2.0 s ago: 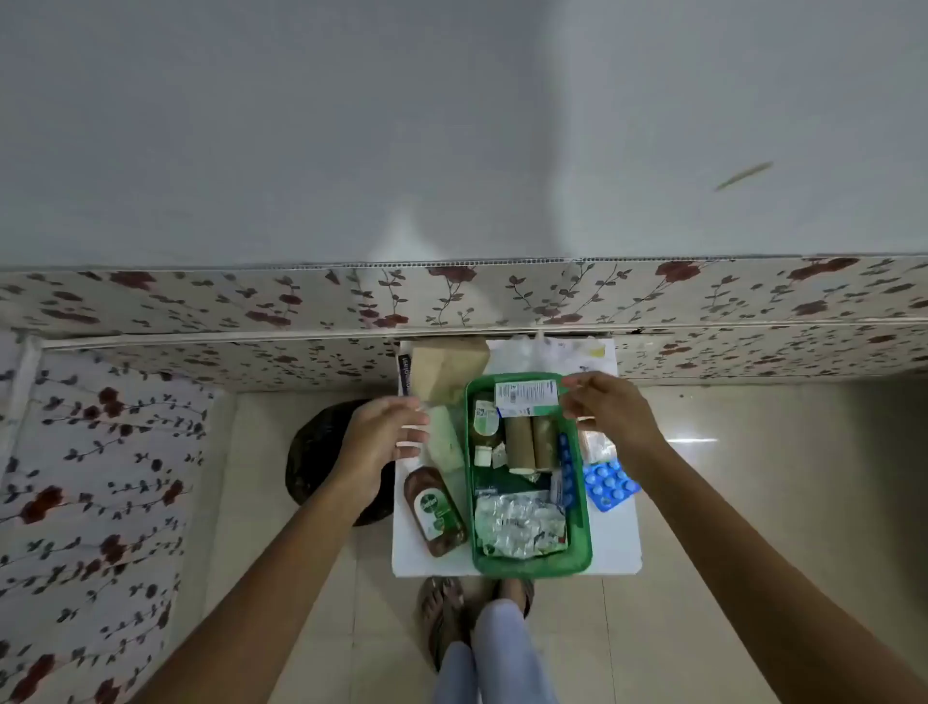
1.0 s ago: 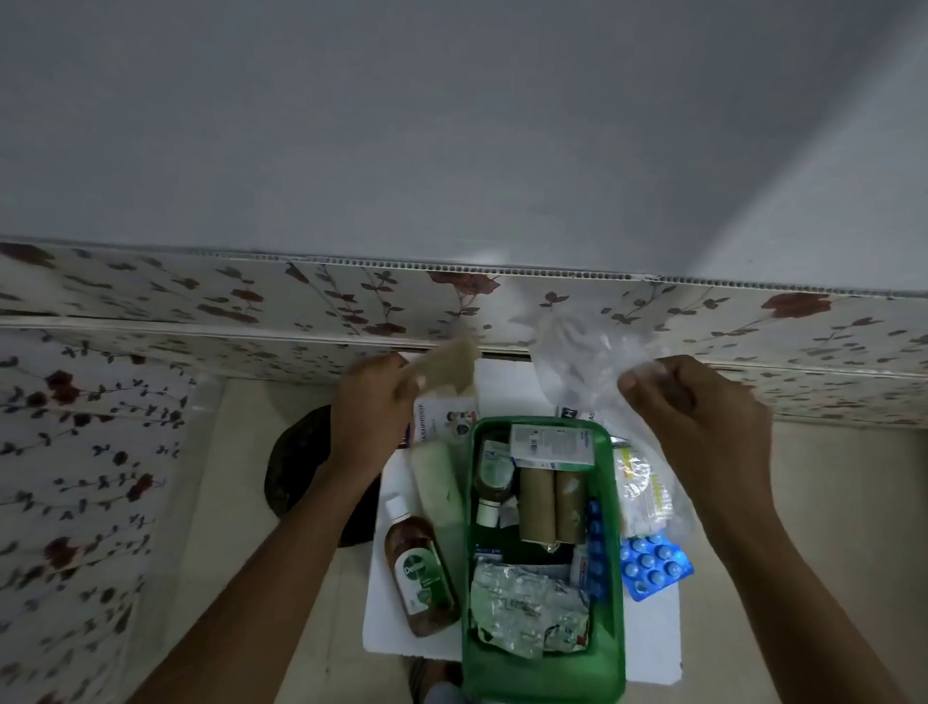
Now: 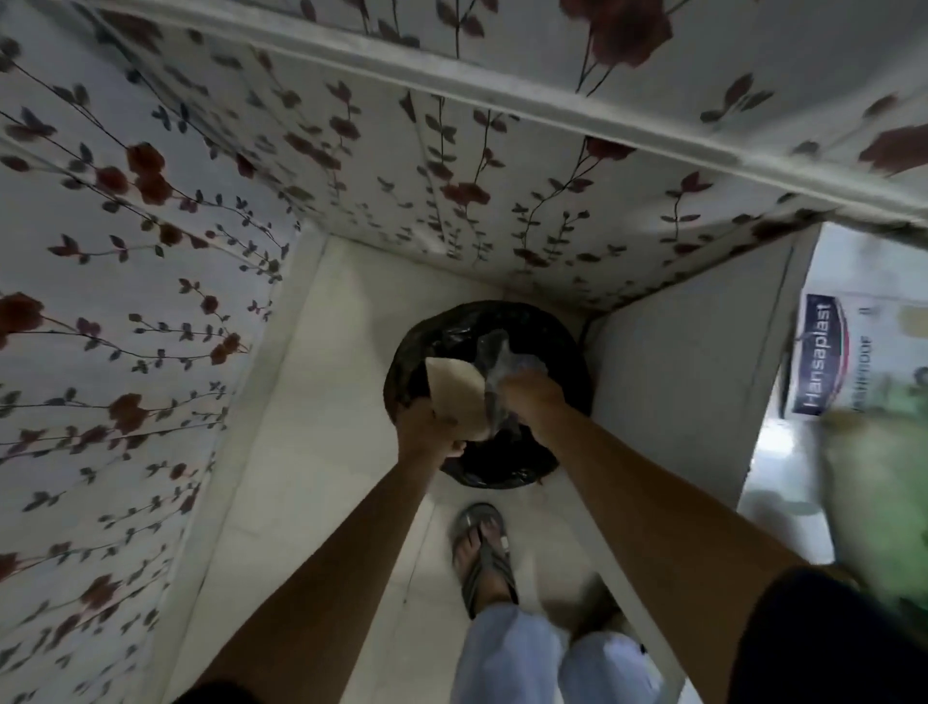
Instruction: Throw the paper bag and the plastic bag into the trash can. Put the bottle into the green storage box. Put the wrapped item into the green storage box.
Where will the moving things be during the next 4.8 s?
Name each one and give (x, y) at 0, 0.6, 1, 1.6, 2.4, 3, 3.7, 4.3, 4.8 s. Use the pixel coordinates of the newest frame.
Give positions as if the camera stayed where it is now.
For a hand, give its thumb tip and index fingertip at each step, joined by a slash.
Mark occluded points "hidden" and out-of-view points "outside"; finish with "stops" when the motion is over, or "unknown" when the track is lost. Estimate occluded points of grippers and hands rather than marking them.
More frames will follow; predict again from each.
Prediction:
brown paper bag: (458, 396) (476, 385) stops
brown Dettol bottle: (819, 633) (819, 633) (856, 678) (867, 671) outside hidden hidden hidden hidden
white gauze roll: (877, 501) (877, 501) (877, 501) (877, 501) (877, 501) (873, 466) outside outside outside
left hand: (460, 428)/(454, 415) (503, 472)/(503, 447) (888, 683)/(769, 590) (891, 652)/(749, 582) outside (895, 522)/(833, 468) outside outside outside
right hand: (504, 386)/(507, 390) (651, 482)/(624, 485) unknown

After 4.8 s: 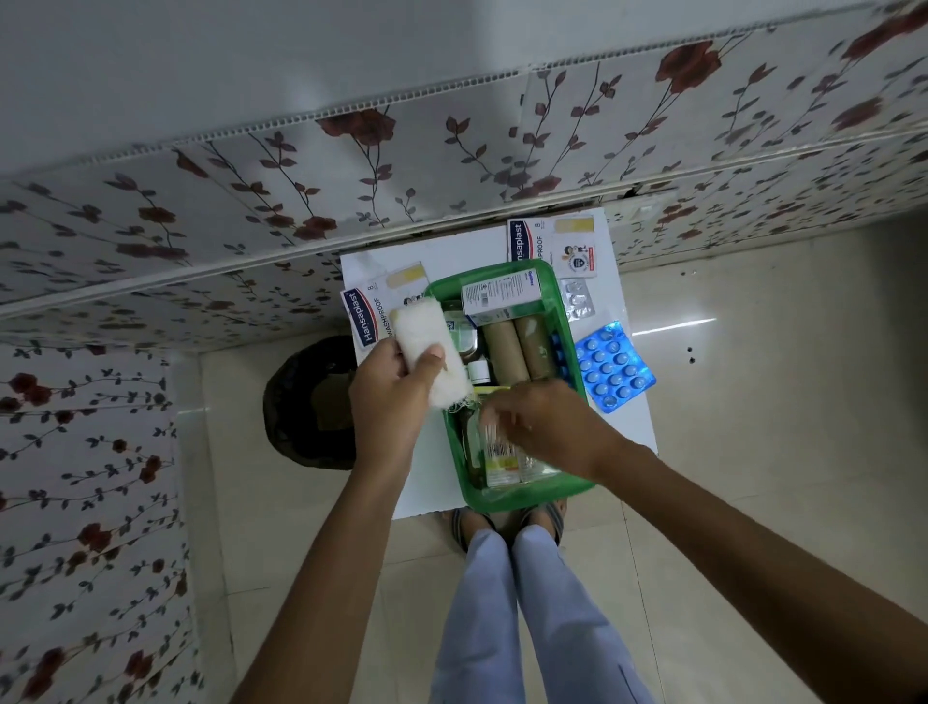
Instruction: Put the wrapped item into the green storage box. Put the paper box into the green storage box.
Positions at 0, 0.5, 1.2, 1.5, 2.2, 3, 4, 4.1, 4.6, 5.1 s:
clear packet of cotton swabs: (510, 447) (530, 431) stops
white gauze roll: (432, 353) (453, 353) (461, 357) (461, 357) (461, 357) hidden hidden hidden hidden hidden
Hansaplast plaster pack: (386, 300) (386, 300) (387, 295) (366, 296) (373, 297) (389, 319) (415, 311) (428, 319) (510, 353) (518, 358)
Hansaplast plaster pack: (554, 245) (554, 245) (536, 242) (535, 243) (560, 201) (482, 356) (488, 365) (485, 366) hidden hidden
left hand: (442, 347)/(436, 346) (362, 324)/(375, 308) (400, 299)/(369, 280) (353, 281)/(342, 277) (358, 284)/(354, 286) (374, 303)/(352, 276) (399, 292)/(383, 264) (405, 299)/(395, 264) (473, 315)/(526, 282) (482, 344)/(494, 321)
right hand: (511, 418)/(481, 414) (462, 346)/(473, 322) (539, 255)/(591, 228) (540, 255)/(593, 232) (624, 202)/(613, 193) (521, 392)/(492, 341) (518, 384)/(502, 338) (519, 367)/(497, 335) (658, 331)/(648, 308) (601, 367)/(636, 340)

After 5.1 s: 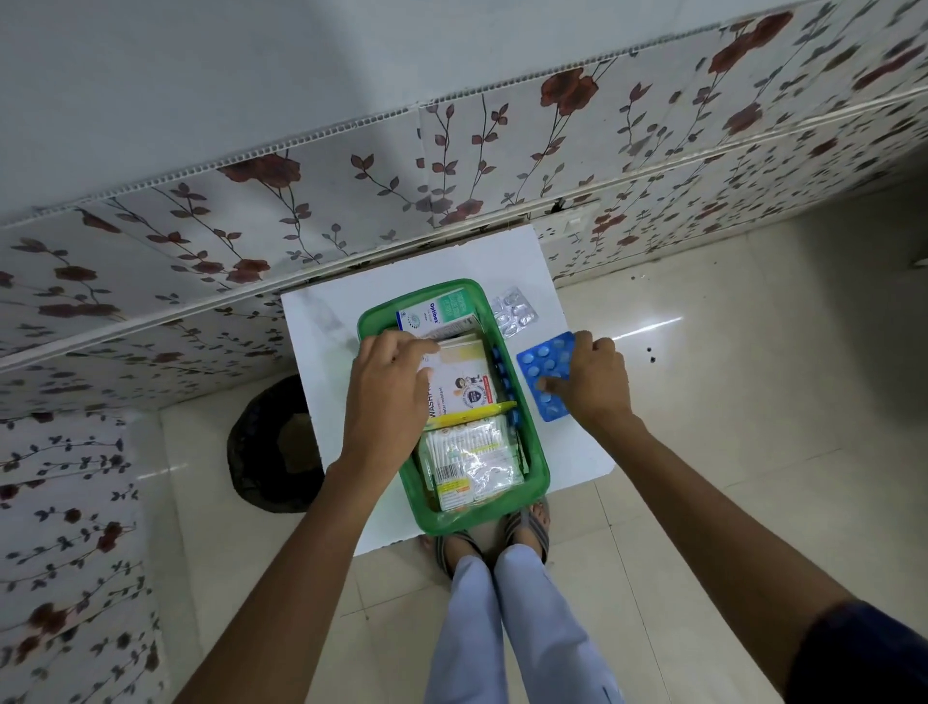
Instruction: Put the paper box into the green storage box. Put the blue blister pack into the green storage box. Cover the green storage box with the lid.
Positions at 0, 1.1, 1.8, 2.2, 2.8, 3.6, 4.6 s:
Hansaplast plaster pack: (455, 379) (437, 383) (437, 383) (437, 383) (437, 383) (437, 383) hidden
blue blister pack: (551, 375) (472, 469) (472, 469) (472, 469) (472, 469) (472, 469) hidden
small silver blister pack: (512, 311) (519, 290) (437, 447) (441, 452) (441, 452) hidden hidden
green storage box: (454, 406) (454, 406) (454, 406) (453, 408) (362, 412) (430, 402) (426, 398)
green lid with yellow label: hidden hidden hidden hidden (486, 372) (455, 376) (422, 395)
left hand: (419, 369)/(430, 345) (369, 386)/(378, 355) (396, 407)/(393, 378) (387, 422)/(402, 392) (302, 435)/(309, 403) (362, 381)/(338, 352) (380, 384)/(379, 378)
right hand: (547, 378)/(578, 348) (542, 304)/(540, 293) (467, 408)/(447, 400) (536, 343)/(523, 332) (525, 357)/(521, 343) (456, 390)/(460, 311) (468, 394)/(460, 331)

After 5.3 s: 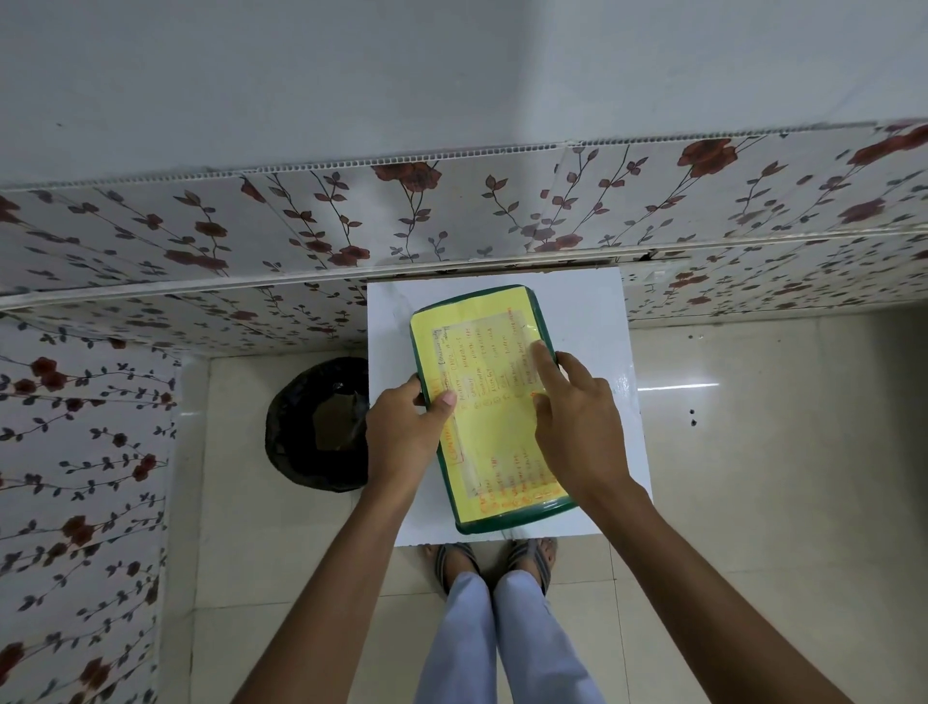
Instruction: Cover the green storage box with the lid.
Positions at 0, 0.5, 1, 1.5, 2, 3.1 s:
green storage box: (493, 414) (493, 414) (493, 414) (496, 404) (495, 402) (511, 410)
left hand: (455, 386)/(452, 384) (422, 319)/(420, 318) (425, 340)/(422, 346) (427, 398)/(433, 420) (452, 486)/(450, 495) (452, 367)/(449, 375)
right hand: (539, 395)/(541, 340) (522, 282)/(521, 287) (534, 308)/(532, 303) (568, 377)/(559, 381) (581, 453)/(575, 456) (555, 346)/(558, 358)

